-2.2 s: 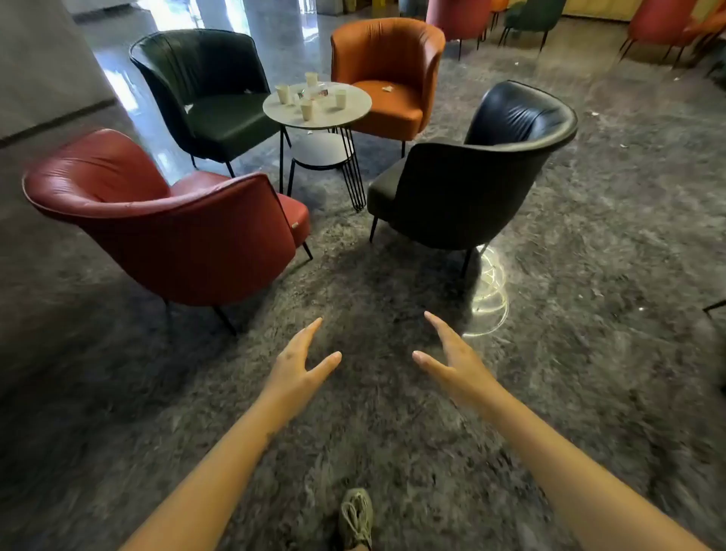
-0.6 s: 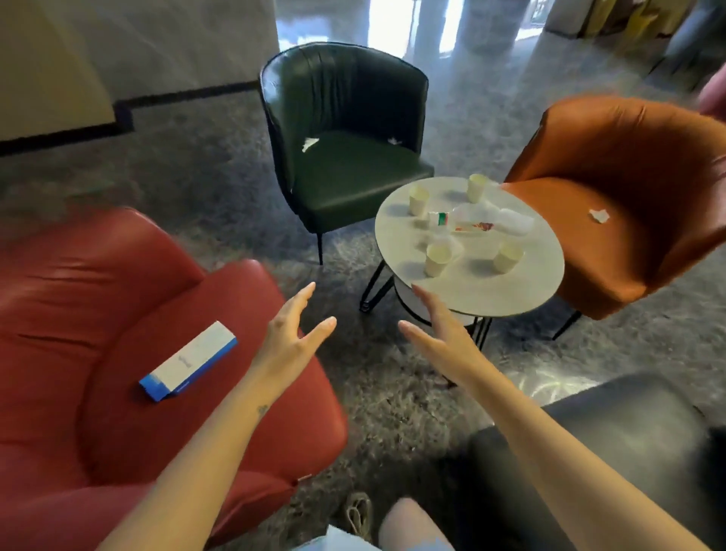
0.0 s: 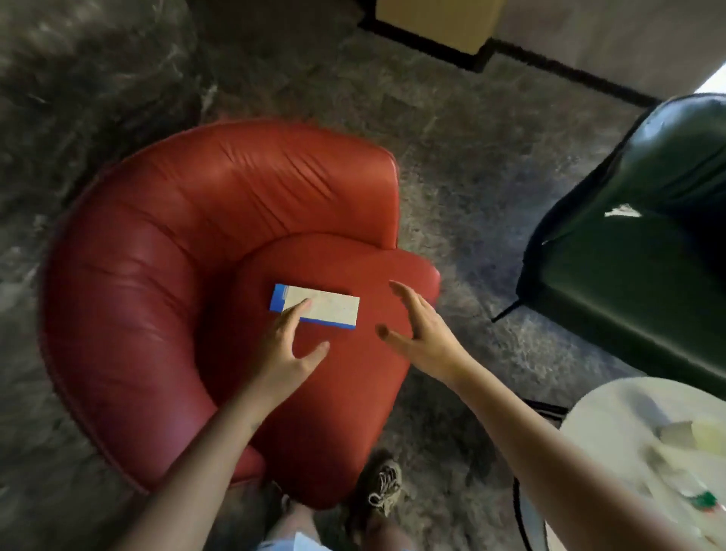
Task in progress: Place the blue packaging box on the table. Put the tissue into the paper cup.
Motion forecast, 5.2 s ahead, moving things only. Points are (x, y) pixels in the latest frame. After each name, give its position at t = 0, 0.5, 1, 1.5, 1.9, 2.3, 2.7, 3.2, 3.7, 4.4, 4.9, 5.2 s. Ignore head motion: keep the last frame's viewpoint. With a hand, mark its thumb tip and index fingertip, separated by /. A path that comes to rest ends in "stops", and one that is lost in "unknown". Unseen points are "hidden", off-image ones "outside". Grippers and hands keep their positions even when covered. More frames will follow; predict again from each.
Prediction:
blue and white Anker box: (315, 306) (315, 306) (307, 305) (311, 233) (480, 230) outside outside (634, 440) (604, 437) (636, 457) stops
crumpled white tissue: (662, 526) (662, 526) (662, 526) (662, 526) (662, 526) (662, 526) (662, 526) (662, 526) (662, 526) (653, 520) outside outside
left hand: (327, 345)/(311, 301) (301, 325)/(287, 300) (299, 324)/(287, 311) (319, 251)/(309, 246) (478, 259)/(467, 235) outside outside (665, 468)/(643, 440) (634, 459)/(617, 435) (719, 474)/(697, 453) outside outside
right hand: (375, 325)/(390, 275) (327, 322)/(331, 287) (332, 327)/(335, 292) (309, 289)/(339, 252) (519, 298)/(529, 288) outside outside outside outside (652, 535)/(662, 535) outside outside

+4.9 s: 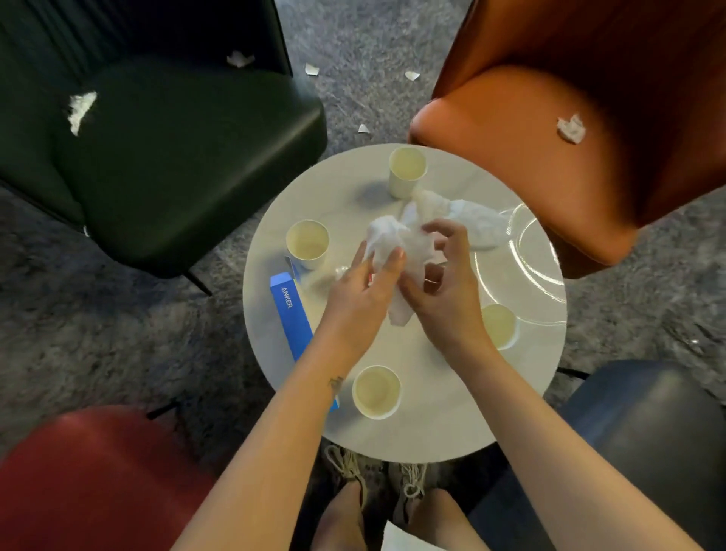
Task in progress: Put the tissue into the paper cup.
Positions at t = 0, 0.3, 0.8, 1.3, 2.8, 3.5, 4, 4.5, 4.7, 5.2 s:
crumpled white tissue: (399, 252) (387, 235) (407, 261) (431, 277) (335, 223) (303, 236) (315, 242) (327, 248) (327, 216) (401, 170)
large white tissue: (467, 220) (467, 220) (445, 214) (472, 224) (354, 233) hidden hidden hidden hidden hidden
white paper cup: (307, 243) (307, 243) (307, 243) (307, 243) (307, 243) (301, 243) (315, 246) (325, 249) (324, 217) (393, 174)
white paper cup: (406, 172) (406, 172) (406, 172) (406, 172) (406, 172) (406, 172) (406, 172) (406, 168) (399, 177) (412, 194)
left hand: (406, 246)/(405, 237) (396, 225)/(418, 230) (410, 249)/(413, 236) (433, 268)/(436, 257) (301, 217)/(299, 185) (311, 248)/(299, 215) (324, 257)/(312, 217) (333, 262)/(323, 218) (338, 229)/(319, 193) (420, 183)/(396, 139)
right hand: (393, 262)/(417, 230) (395, 272)/(390, 242) (469, 227)/(468, 201) (499, 244)/(491, 228) (328, 231)/(331, 214) (303, 244)/(296, 239) (308, 223)/(302, 247) (385, 174)/(422, 142) (381, 190)/(408, 159) (381, 204)/(427, 147)

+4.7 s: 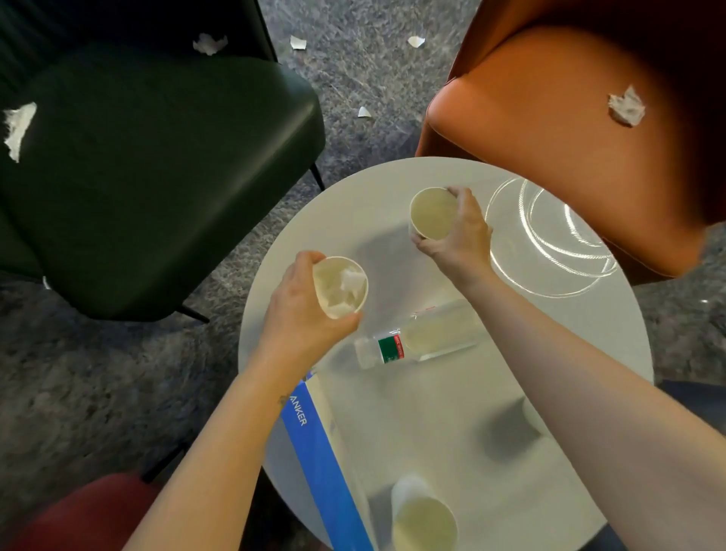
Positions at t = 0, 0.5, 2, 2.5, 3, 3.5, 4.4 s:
crumpled white tissue: (344, 290) (468, 259) (590, 419) (624, 437) (563, 443) (516, 501) outside
white paper cup: (339, 287) (454, 258) (576, 416) (611, 434) (554, 438) (508, 494) outside
white paper cup: (433, 216) (477, 285) hidden hidden hidden hidden hidden
white paper cup: (534, 416) hidden (565, 432) (567, 422) hidden hidden hidden
white paper cup: (422, 517) (422, 517) (422, 517) (422, 517) (422, 517) (439, 535) (477, 539)
left hand: (361, 311)/(331, 261) (502, 288)/(455, 208) (611, 458)/(574, 389) (661, 489)/(599, 395) (577, 539)/(503, 406) outside/(437, 505) outside/(482, 493)
right hand: (410, 234)/(444, 189) (431, 302)/(500, 212) (580, 493)/(572, 397) (569, 464)/(579, 412) (545, 491)/(558, 430) (487, 536)/(513, 494) outside

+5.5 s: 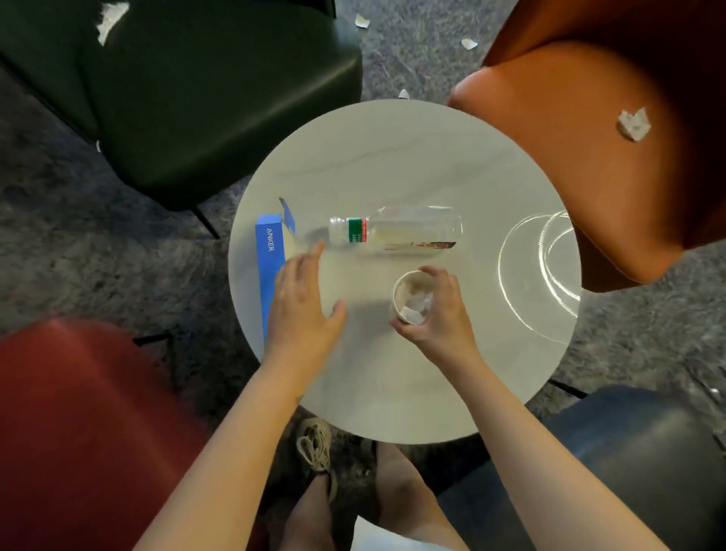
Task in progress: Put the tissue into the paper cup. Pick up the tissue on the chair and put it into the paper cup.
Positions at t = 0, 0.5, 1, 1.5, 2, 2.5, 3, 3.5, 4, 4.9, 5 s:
blue and white Anker box: (272, 278) (282, 274) (313, 287) (346, 293) (349, 293) (358, 288) stops
clear plastic bottle: (397, 228) (397, 228) (397, 224) (475, 259) (464, 268) stops
left hand: (343, 296)/(319, 234) (301, 297)/(260, 243) (328, 292)/(293, 240) (360, 294)/(334, 233) (358, 259)/(330, 206) (212, 96)/outside outside outside outside (106, 4)/outside (120, 13)/outside
right hand: (389, 319)/(415, 270) (421, 238)/(433, 196) (425, 246)/(422, 202) (440, 277)/(485, 247) (471, 265)/(537, 216) (340, 124)/(347, 43) outside outside outside outside outside

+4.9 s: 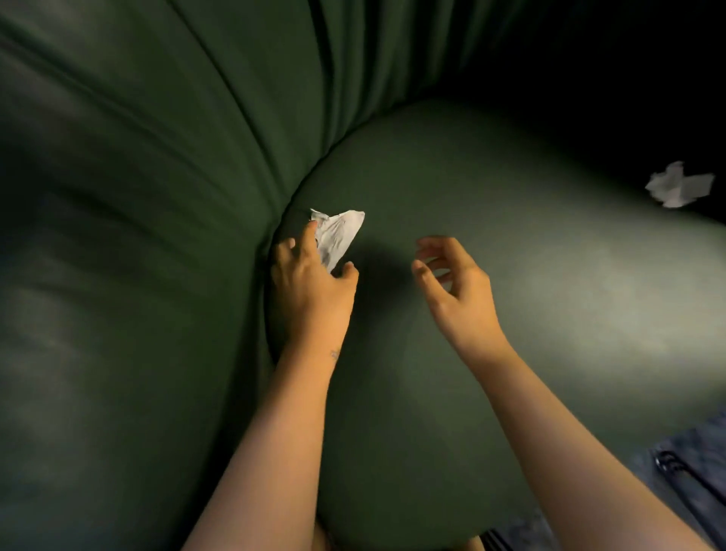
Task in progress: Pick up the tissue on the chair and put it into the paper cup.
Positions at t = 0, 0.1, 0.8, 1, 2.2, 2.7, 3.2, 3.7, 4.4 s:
torn white tissue piece: (336, 234) (338, 231) (504, 242) (523, 270) hidden hidden hidden outside hidden
small crumpled white tissue: (678, 185) (678, 185) (668, 184) (652, 184) hidden hidden hidden outside hidden
left hand: (345, 262)/(311, 218) (358, 262)/(328, 219) (487, 235)/(507, 223) (517, 251)/(532, 258) unknown
right hand: (414, 264)/(414, 248) (411, 259)/(409, 244) (665, 200)/(709, 162) (652, 195)/(664, 170) unknown

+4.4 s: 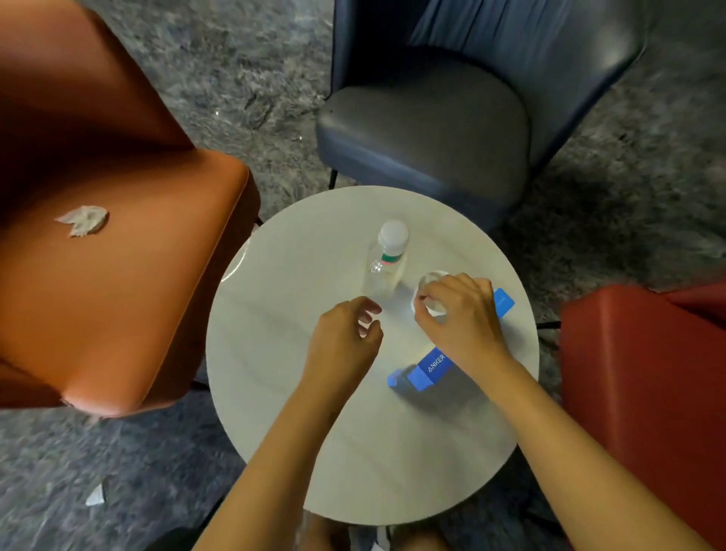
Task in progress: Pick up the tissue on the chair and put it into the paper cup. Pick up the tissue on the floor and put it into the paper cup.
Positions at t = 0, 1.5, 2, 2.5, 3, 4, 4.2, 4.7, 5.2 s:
crumpled white tissue scrap: (83, 219) (83, 219) (83, 219) (33, 225) outside hidden hidden hidden hidden
left hand: (371, 320)/(381, 307) outside (16, 242)/(8, 229) (27, 237)/(16, 223) outside unknown
right hand: (419, 301)/(423, 302) outside (76, 235)/(74, 204) (42, 227)/(38, 221) outside unknown

